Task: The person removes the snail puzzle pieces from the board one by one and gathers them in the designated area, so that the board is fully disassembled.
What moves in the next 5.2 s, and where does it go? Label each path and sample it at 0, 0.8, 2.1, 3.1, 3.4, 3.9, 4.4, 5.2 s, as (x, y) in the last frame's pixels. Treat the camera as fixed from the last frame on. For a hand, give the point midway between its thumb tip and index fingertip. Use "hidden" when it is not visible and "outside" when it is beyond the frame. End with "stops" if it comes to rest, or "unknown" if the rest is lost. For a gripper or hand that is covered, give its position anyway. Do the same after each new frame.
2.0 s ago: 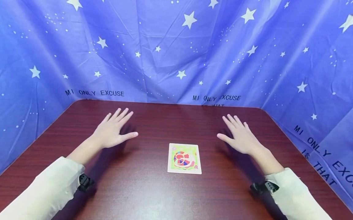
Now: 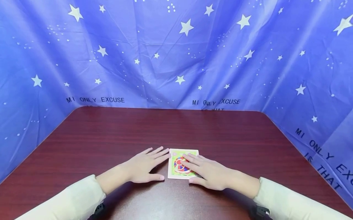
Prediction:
left hand: (170, 167) (172, 166) (175, 159) (177, 156) stops

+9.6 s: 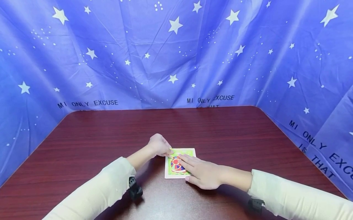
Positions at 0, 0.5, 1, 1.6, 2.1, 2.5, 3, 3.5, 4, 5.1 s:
green and pink corner puzzle piece: (172, 155) (172, 154) (172, 154) (167, 153) (160, 150) (152, 145) (142, 143) (139, 144) (137, 141) (129, 140)
left hand: (175, 153) (175, 153) (175, 153) (170, 151) (162, 148) (154, 144) (144, 141) (140, 143) (138, 140) (130, 140)

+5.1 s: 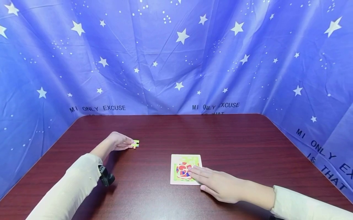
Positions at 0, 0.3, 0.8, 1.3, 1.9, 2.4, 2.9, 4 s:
left hand: (137, 143) (135, 142) (133, 142) (133, 142) (133, 141) (132, 142) (131, 141) (170, 153)

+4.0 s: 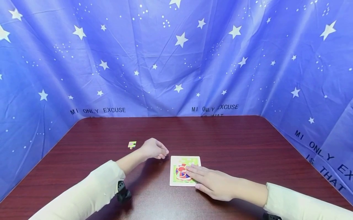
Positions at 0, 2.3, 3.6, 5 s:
green edge puzzle piece with two tabs: (185, 161) (179, 153) (149, 143) (146, 143)
left hand: (170, 154) (178, 152) (148, 142) (141, 144)

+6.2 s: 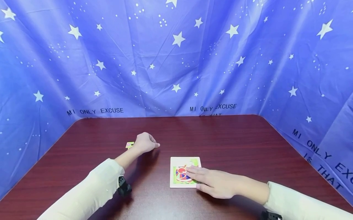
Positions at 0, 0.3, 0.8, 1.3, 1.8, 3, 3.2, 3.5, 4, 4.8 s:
green corner puzzle piece: (194, 162) (194, 162) (194, 162) (194, 162) (200, 166) (193, 160) (189, 157) (183, 155) (169, 147) (158, 143)
left hand: (159, 146) (171, 152) (189, 161) (196, 165) (196, 164) (192, 157) (189, 154) (182, 152) (168, 144) (156, 140)
right hand: (193, 182) (195, 183) (199, 186) (201, 189) unknown

